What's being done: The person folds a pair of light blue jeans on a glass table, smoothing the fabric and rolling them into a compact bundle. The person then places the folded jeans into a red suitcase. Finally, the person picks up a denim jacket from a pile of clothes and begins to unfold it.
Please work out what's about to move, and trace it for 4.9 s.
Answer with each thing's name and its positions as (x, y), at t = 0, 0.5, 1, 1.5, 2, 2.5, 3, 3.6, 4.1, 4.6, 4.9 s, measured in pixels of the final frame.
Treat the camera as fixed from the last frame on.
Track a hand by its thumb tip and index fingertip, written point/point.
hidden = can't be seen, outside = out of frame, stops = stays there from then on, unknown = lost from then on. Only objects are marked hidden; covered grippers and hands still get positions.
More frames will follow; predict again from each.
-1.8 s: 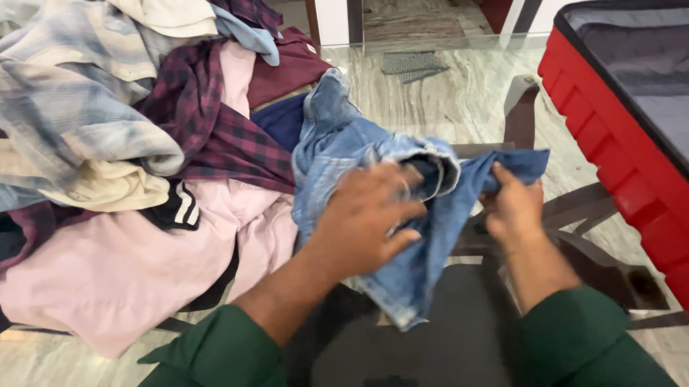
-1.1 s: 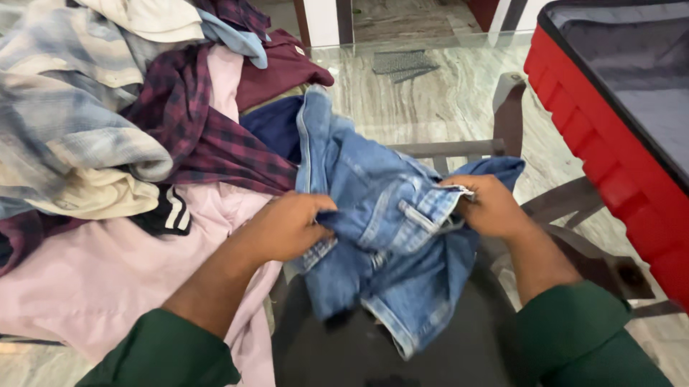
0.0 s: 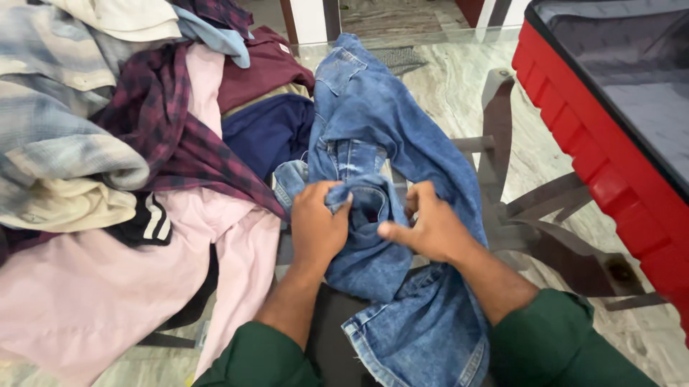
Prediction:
light blue jeans: (396, 193) (400, 192) (394, 180) (399, 189) (393, 185) (397, 191) (399, 199) (397, 198) (402, 201) (399, 205) (424, 211)
left hand: (354, 198)/(341, 180) (392, 237)/(377, 195) (326, 195)/(338, 193) (306, 189)/(272, 157) (337, 198)/(337, 186) (371, 227)/(367, 181) (334, 198)/(331, 192) (335, 209)/(314, 169) (366, 248)/(365, 217) (336, 201)/(337, 189) (334, 227)/(329, 204)
right hand: (388, 228)/(408, 198) (455, 172)/(428, 151) (390, 230)/(400, 184) (462, 175)/(472, 160) (396, 223)/(388, 209) (401, 207)/(399, 194) (432, 181)/(440, 173) (434, 190)/(466, 158) (438, 213)/(440, 222) (421, 210)/(426, 198) (470, 177)/(463, 184)

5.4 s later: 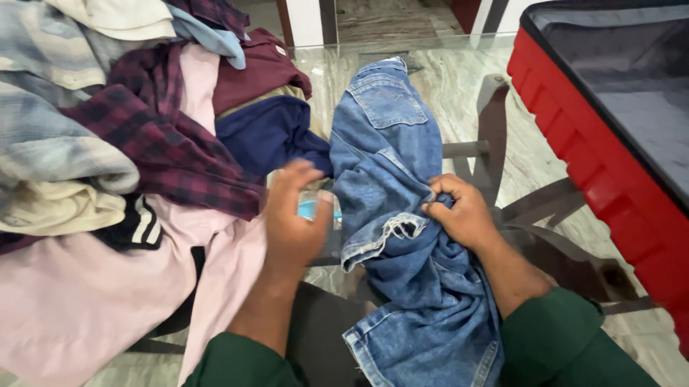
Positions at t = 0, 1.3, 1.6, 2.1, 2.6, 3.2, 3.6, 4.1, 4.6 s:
light blue jeans: (404, 215) (398, 267) (391, 265) (399, 261) (418, 307) (416, 323) (405, 309) (403, 309) (397, 314)
left hand: (320, 195)/(307, 168) (325, 199)/(315, 183) (325, 219)/(328, 198) (348, 235)/(357, 187) (323, 301)/(306, 257) (348, 276)/(338, 228) (296, 263)/(293, 250) (299, 327)/(274, 303) (318, 338)/(297, 305)
right hand: (427, 210)/(432, 200) (439, 222)/(423, 188) (478, 207)/(440, 204) (448, 202)/(428, 132) (564, 285)/(564, 269) outside/(517, 349) (561, 306)/(518, 295) (571, 295)/(518, 269) (462, 313)/(443, 288)

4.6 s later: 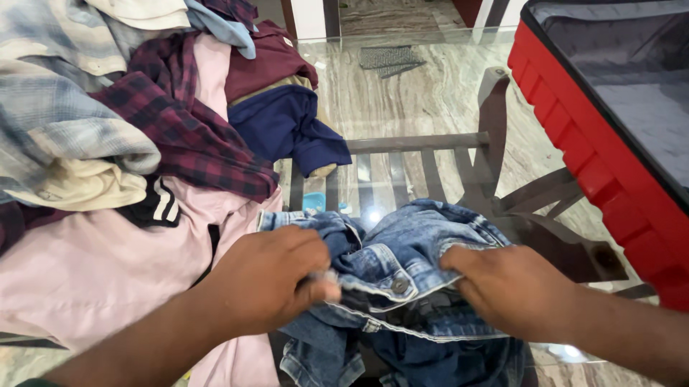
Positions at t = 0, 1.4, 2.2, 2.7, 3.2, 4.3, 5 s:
light blue jeans: (404, 285) (408, 274) (436, 312) (451, 135) (393, 161) (389, 180) (396, 181)
left hand: (335, 301)/(314, 274) (331, 235)/(319, 188) outside/(347, 354) (314, 68)/(320, 39) (309, 255)/(329, 235) (417, 349)/(410, 279) (333, 282)/(324, 255)
right hand: (463, 287)/(446, 265) (493, 199)/(499, 169) (573, 343)/(535, 332) (495, 135)/(492, 118) (472, 248)/(451, 217) (413, 255)/(409, 244) (423, 217)/(419, 193)

